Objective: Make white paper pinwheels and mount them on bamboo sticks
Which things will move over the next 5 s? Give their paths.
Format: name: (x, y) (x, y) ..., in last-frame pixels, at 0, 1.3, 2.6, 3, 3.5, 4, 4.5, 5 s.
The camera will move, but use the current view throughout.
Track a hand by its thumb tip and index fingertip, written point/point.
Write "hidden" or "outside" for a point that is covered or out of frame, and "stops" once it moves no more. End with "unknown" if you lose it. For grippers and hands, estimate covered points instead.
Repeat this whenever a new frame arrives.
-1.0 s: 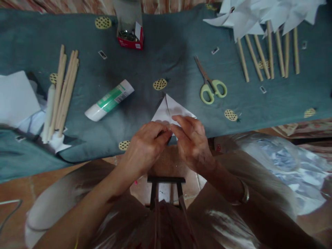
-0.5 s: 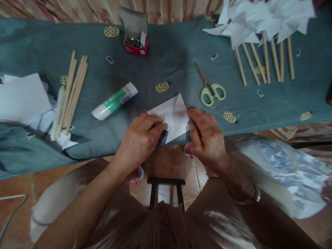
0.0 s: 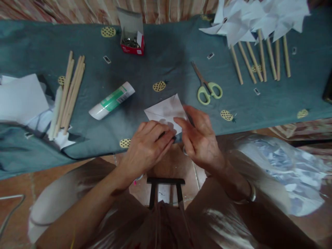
left hand: (173, 140)/(175, 136) (169, 138)/(169, 138) (170, 136)/(169, 134) (169, 139)/(167, 138) (164, 137)/(165, 136) (164, 138)/(165, 136) (165, 138)/(170, 134) (165, 137)/(170, 134)
right hand: (184, 133)/(172, 120) (176, 133)/(166, 124) (188, 132)/(177, 123) (183, 137)/(178, 131) (183, 129)/(179, 121) (173, 135)/(171, 135) (172, 129)/(172, 129) (171, 130)/(172, 130)

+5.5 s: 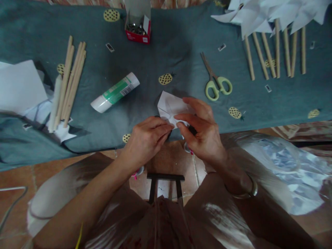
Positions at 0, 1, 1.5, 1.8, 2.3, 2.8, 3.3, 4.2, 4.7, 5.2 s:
white paper pinwheel: (173, 115) (171, 113) (170, 116) (170, 119) stops
left hand: (170, 132)/(175, 129) (169, 131)/(173, 127) (160, 123)/(164, 122) (167, 129)/(171, 125) (172, 135)/(173, 133) (168, 139)/(168, 138) (169, 141)/(175, 134) (170, 141)/(175, 137) stops
right hand: (180, 124)/(172, 121) (182, 129)/(167, 120) (194, 116)/(186, 104) (194, 119)/(185, 112) (199, 121)/(186, 114) (186, 136)/(181, 131) (178, 128)/(177, 129) (178, 125)/(177, 128) (177, 125)/(177, 128) (178, 128)/(172, 128)

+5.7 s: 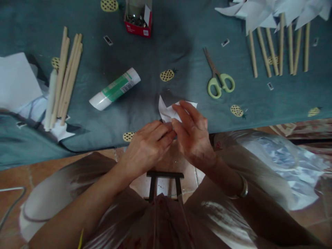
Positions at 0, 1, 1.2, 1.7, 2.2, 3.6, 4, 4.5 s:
left hand: (173, 140)/(174, 137) (165, 130)/(169, 125) (179, 141)/(177, 130) (172, 137)/(174, 134) (171, 139)/(172, 137) (172, 141)/(174, 140) stops
right hand: (175, 127)/(169, 121) (193, 116)/(186, 115) (193, 117)/(186, 118) (200, 125)/(188, 121) (192, 134)/(187, 128) (180, 124)/(178, 127) (181, 123)/(179, 126) (180, 124)/(179, 124)

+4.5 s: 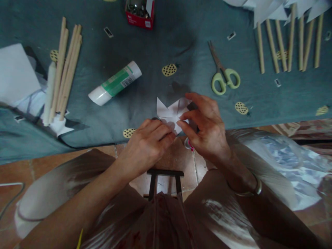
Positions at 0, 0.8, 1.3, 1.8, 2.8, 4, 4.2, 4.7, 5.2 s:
white paper pinwheel: (173, 118) (173, 117) (171, 117) (172, 115) (181, 105) (139, 91) (133, 94) (132, 94) (135, 94)
left hand: (172, 139)/(174, 138) (174, 139)/(173, 140) (174, 139)/(173, 140) (173, 138)/(173, 139) (171, 121)/(174, 121) (140, 101)/(138, 96) (136, 100)/(133, 98) (136, 100)/(134, 94) (142, 99)/(136, 93)
right hand: (181, 121)/(181, 121) (183, 122)/(177, 120) (183, 127)/(172, 124) (186, 126)/(173, 123) (193, 105)/(195, 92) (137, 105)/(157, 62) (129, 112)/(150, 64) (129, 106)/(147, 65) (129, 109)/(147, 68)

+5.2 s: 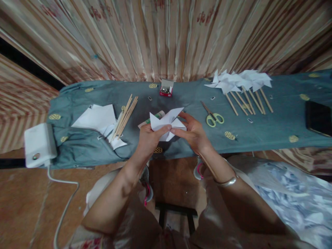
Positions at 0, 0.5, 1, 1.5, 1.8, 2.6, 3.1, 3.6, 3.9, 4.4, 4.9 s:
white paper pinwheel: (169, 124) (172, 123) (172, 125) (173, 125) (173, 125) (174, 126) (171, 124) (171, 122) (166, 121) (163, 120) (162, 120)
left hand: (173, 126)/(168, 124) (175, 125)/(171, 126) (176, 126)/(172, 127) (178, 127)/(173, 127) (177, 127)/(173, 127) (178, 128)/(174, 128) (174, 126)/(170, 125) (172, 122)/(169, 123) (169, 122)/(166, 122) (165, 121)/(163, 123) (165, 122)/(163, 124)
right hand: (168, 130)/(173, 114) (171, 128)/(175, 115) (173, 130)/(176, 117) (174, 129)/(177, 117) (174, 131)/(176, 118) (177, 127)/(181, 116) (177, 123)/(180, 114) (181, 106)/(181, 106) (175, 98)/(173, 99) (166, 89)/(164, 89) (166, 89)/(164, 91)

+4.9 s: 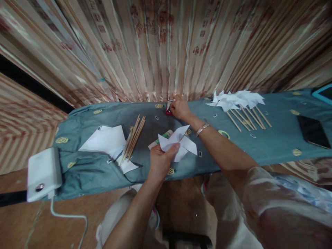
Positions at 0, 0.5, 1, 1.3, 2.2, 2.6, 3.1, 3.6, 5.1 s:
white paper pinwheel: (177, 142) (177, 142) (169, 138) (171, 138) (182, 139) (183, 138) (188, 138) (195, 142) (194, 143)
small metal thumbtack: hidden hidden (181, 116) (193, 141) hidden hidden (205, 140) (198, 144) (198, 145)
left hand: (181, 145)/(177, 145) (180, 144)/(177, 144) (173, 139)/(169, 139) (175, 139)/(171, 138) (186, 140)/(181, 140) (188, 142)/(183, 139) (191, 142)/(187, 139) (198, 144)/(195, 143) (200, 146)/(195, 145)
right hand: (171, 108)/(170, 110) (175, 106)/(171, 109) (181, 115)/(180, 118) (193, 142)/(192, 144) (194, 146)/(192, 147) (199, 145)/(196, 146) (207, 140)/(207, 140) (200, 146)/(200, 146) (199, 147)/(200, 146)

